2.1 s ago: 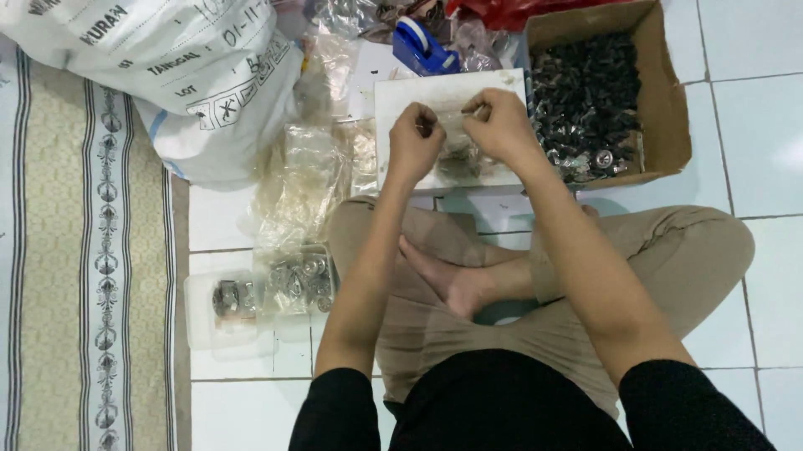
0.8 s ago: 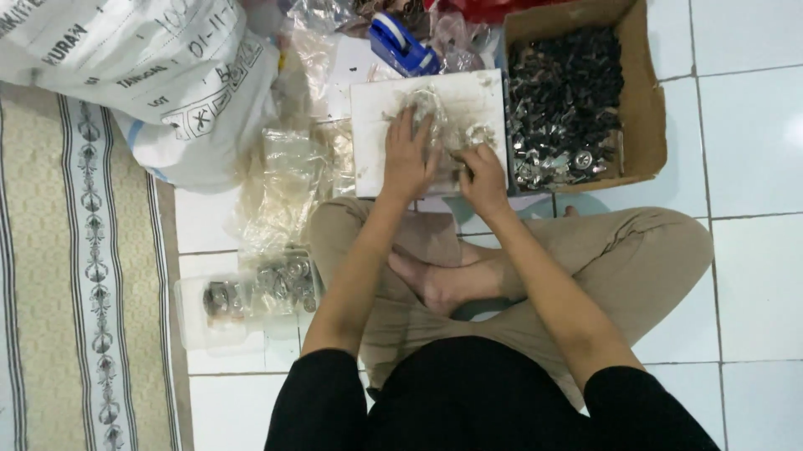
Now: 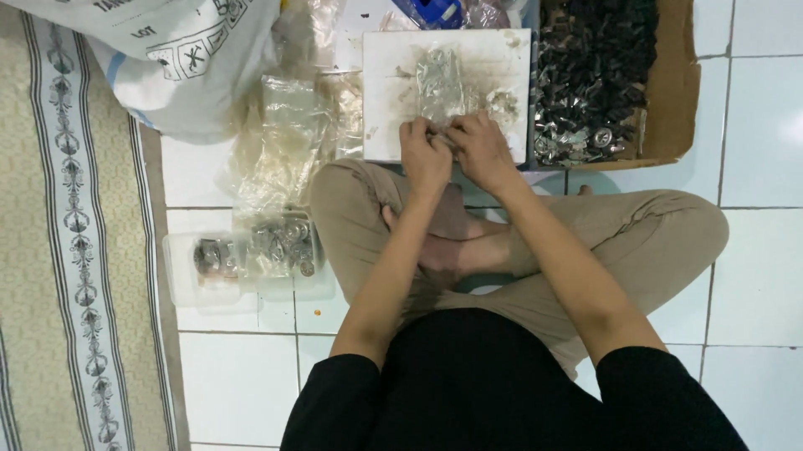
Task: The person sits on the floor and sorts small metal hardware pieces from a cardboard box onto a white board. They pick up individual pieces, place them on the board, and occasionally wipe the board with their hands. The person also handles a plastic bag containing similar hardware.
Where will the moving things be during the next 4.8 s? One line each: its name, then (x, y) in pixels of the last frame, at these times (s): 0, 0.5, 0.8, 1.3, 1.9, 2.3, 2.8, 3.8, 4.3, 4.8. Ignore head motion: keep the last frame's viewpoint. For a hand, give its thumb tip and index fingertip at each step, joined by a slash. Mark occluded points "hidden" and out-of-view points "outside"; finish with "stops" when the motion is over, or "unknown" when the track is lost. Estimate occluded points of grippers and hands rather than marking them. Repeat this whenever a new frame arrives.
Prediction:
small clear plastic bag of metal hardware: (442, 94) (440, 102) (442, 104) (439, 101) (438, 90) (430, 85) (424, 70) (421, 66) (422, 68) (422, 81)
strip of clear adhesive tape: hidden hidden hidden hidden hidden hidden hidden outside outside (454, 57)
left hand: (434, 146)/(435, 137) (425, 169)/(436, 150) (437, 165)/(438, 149) (429, 134)/(427, 123) (429, 100)/(427, 104) (457, 131)/(448, 96) (465, 129)/(448, 91) (464, 128)/(447, 90) (464, 130)/(448, 91) (463, 131)/(447, 97)
right hand: (455, 141)/(445, 135) (459, 164)/(449, 145) (461, 147)/(458, 140) (449, 146)/(451, 128) (452, 104)/(459, 97) (455, 99)/(465, 76) outside (449, 9)/outside (461, 9)/outside (445, 60)/(442, 58)

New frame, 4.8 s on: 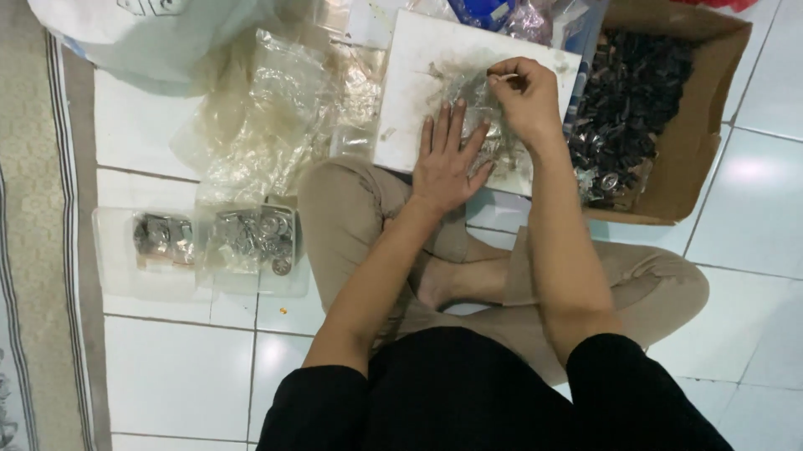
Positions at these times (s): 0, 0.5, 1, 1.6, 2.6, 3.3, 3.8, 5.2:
small clear plastic bag of metal hardware: (474, 108) (468, 98) (474, 100) (480, 110) (330, 198) (247, 236) (258, 231) (258, 231)
strip of clear adhesive tape: (504, 78) (487, 98) hidden hidden hidden hidden hidden hidden
left hand: (493, 162)/(486, 121) (485, 166)/(478, 116) (490, 165)/(479, 122) (463, 134)/(470, 136) (302, 231)/(307, 225) (290, 280)/(267, 254) (417, 242)/(410, 220) (584, 146)/(601, 131)
right hand: (492, 78)/(490, 74) (481, 108)/(489, 91) (471, 113)/(521, 92) (520, 113)/(532, 96) (334, 208)/(326, 171) (286, 263)/(272, 248) (461, 178)/(453, 165) (604, 189)/(615, 190)

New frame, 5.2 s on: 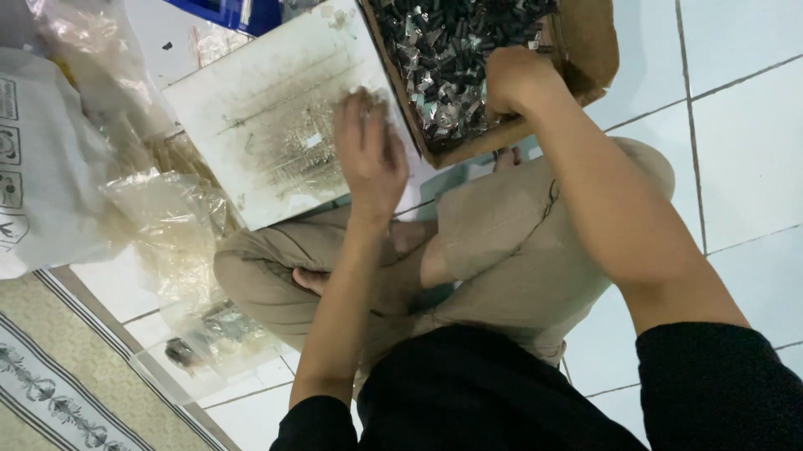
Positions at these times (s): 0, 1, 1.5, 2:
left hand: (387, 124)/(387, 102) (465, 88)/(486, 53) (469, 80)/(473, 85) (452, 68)/(460, 55)
right hand: (495, 113)/(505, 107) (528, 10)/(511, 7) (519, 20)/outside (494, 38)/(507, 36)

